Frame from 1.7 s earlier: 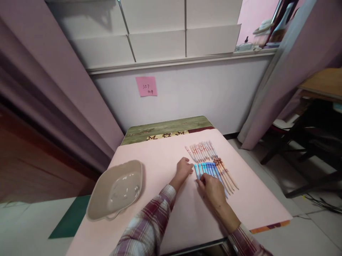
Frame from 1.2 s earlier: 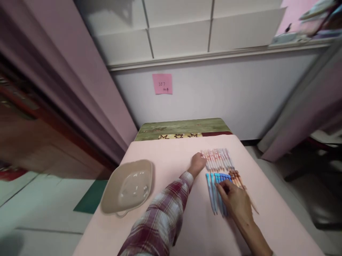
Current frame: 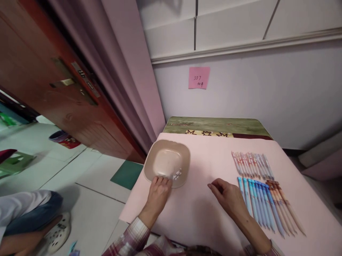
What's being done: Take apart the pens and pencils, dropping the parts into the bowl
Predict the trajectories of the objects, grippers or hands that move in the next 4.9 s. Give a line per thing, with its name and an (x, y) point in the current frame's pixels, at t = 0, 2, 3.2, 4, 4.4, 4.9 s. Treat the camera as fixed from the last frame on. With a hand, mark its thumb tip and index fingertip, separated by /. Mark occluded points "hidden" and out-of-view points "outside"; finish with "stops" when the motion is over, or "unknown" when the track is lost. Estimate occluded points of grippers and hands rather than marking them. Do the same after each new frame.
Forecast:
beige plastic bowl: (167, 163) hidden (157, 165) stops
right hand: (210, 184)/(213, 190) (214, 184)/(217, 191) (212, 185)/(213, 190) (216, 152)/(219, 137) (224, 147)/(227, 125) (224, 147)/(229, 125)

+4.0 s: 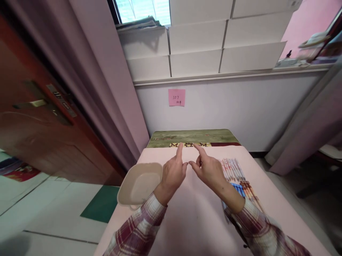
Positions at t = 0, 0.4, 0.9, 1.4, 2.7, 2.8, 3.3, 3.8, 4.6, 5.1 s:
bunch of blue and brown pens: (242, 192) (242, 192) (242, 192) (242, 192) (240, 200) (240, 199) (238, 198) (237, 200) (231, 200) (223, 193)
left hand: (185, 164)/(181, 145) (179, 159)/(181, 138) (179, 160)/(181, 139) (180, 160)/(182, 139) (235, 200)/(232, 199) (236, 202)/(236, 200) (236, 203)/(235, 199) (236, 206)/(234, 199) (241, 206)/(241, 203) (229, 205)/(226, 196)
right hand: (193, 162)/(194, 148) (199, 157)/(198, 138) (200, 157)/(200, 137) (200, 158)/(199, 138) (246, 193)/(251, 202) (244, 194)/(248, 203) (240, 196)/(246, 206) (240, 199)/(243, 206) (236, 203)/(237, 208) (227, 201)/(225, 201)

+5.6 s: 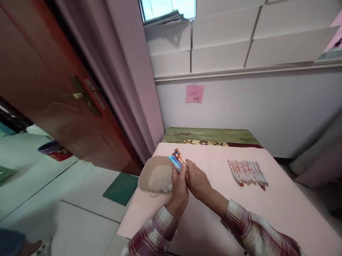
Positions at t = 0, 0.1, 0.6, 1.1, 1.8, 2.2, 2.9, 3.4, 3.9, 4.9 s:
bunch of blue and brown pens: (179, 162) (173, 163) (167, 167) (167, 167) (167, 169) (167, 169) (169, 170) (171, 172) (174, 172) (180, 177)
left hand: (182, 164)/(182, 162) (179, 164)/(178, 161) (171, 164)/(174, 163) (171, 163)/(173, 161) (165, 161)/(167, 162) (166, 160)/(166, 164) (159, 157)/(163, 161) unknown
right hand: (186, 170)/(185, 163) (180, 171)/(179, 163) (171, 177)/(171, 164) (174, 178)/(172, 165) (174, 170)/(173, 167) (174, 170)/(172, 168) (175, 181)/(174, 169) (175, 185)/(175, 172) (175, 183)/(171, 176) (183, 187)/(178, 181)

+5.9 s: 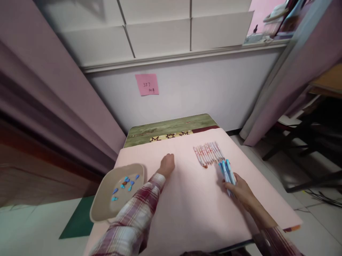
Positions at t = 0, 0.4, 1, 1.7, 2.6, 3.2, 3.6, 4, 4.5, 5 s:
bunch of blue and brown pens: (228, 176) (221, 180) (225, 186) (225, 186) (221, 183) (220, 188) (188, 187) (171, 186) (172, 195) (175, 190)
left hand: (174, 162)/(176, 160) (205, 168)/(210, 169) (208, 171)/(209, 173) (121, 196)/(125, 192) (136, 212)/(138, 203) (142, 213)/(145, 208) (138, 220)/(146, 211) (150, 226)/(154, 212) (172, 214)/(168, 196) (169, 200)/(168, 186)
right hand: (226, 183)/(226, 177) (235, 188)/(223, 174) (226, 173)/(225, 165) (202, 171)/(202, 169) (227, 198)/(222, 171) (228, 195)/(224, 187) (188, 196)/(193, 188) (168, 194)/(174, 180) (182, 188)/(184, 187) (185, 186)/(187, 190)

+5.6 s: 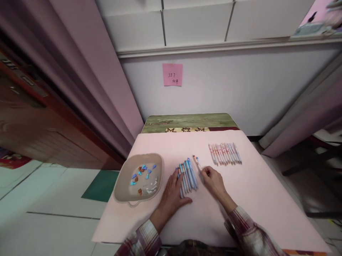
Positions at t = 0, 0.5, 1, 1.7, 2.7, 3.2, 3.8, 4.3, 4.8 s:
bunch of blue and brown pens: (188, 177) (187, 176) (186, 176) (186, 176) (191, 171) (202, 172) stops
peach pen with brown band: (198, 166) (191, 162) (190, 159) (145, 178) (143, 182) (153, 179) (146, 179) (148, 179) (151, 178)
periwinkle blue pen: hidden hidden hidden (195, 163) (206, 167) stops
left hand: (188, 199)/(183, 173) (186, 201)/(181, 174) (180, 184)/(179, 173) (143, 169)/(143, 167) (143, 172)/(143, 170) (152, 169)/(151, 168) (148, 176)/(149, 170) (145, 175)/(145, 172) (145, 174)/(144, 171)
right hand: (203, 172)/(203, 176) (199, 168)/(198, 172) (196, 167)/(195, 172) (197, 164)/(200, 165) (182, 175)/(181, 164) (188, 174)/(184, 168) (155, 178)/(154, 189) (156, 176)/(157, 188) (157, 183)/(162, 183)

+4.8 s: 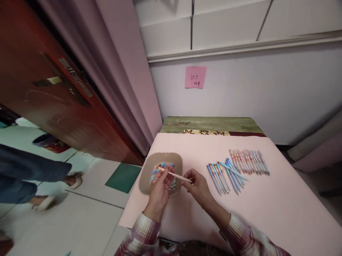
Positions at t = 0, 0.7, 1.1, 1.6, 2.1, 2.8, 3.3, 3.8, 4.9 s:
peach pen with brown band: (174, 175) (159, 175) (154, 172) (183, 171) (204, 171) (201, 180) hidden hidden hidden
thin pen refill with peach tip: hidden (186, 171) (189, 170) (196, 182) (216, 188) (216, 188) (216, 188) hidden hidden
light blue pen: (234, 171) (234, 171) (234, 171) (234, 171) (234, 171) (236, 169) (192, 172) (173, 171) (163, 166)
left hand: (168, 170)/(167, 167) (162, 169)/(155, 158) (161, 168)/(157, 164) (191, 171)/(189, 170) (207, 172)/(205, 174) (205, 182)/(201, 182) (192, 170)/(191, 167) (171, 166)/(170, 165) (170, 169)/(166, 164)
right hand: (181, 180)/(185, 181) (190, 175)/(191, 181) (194, 173)/(190, 181) (199, 186)/(197, 190) (215, 188)/(215, 190) (242, 174)/(240, 173) (202, 178)/(198, 185) (181, 182)/(182, 185) (191, 180)/(188, 187)

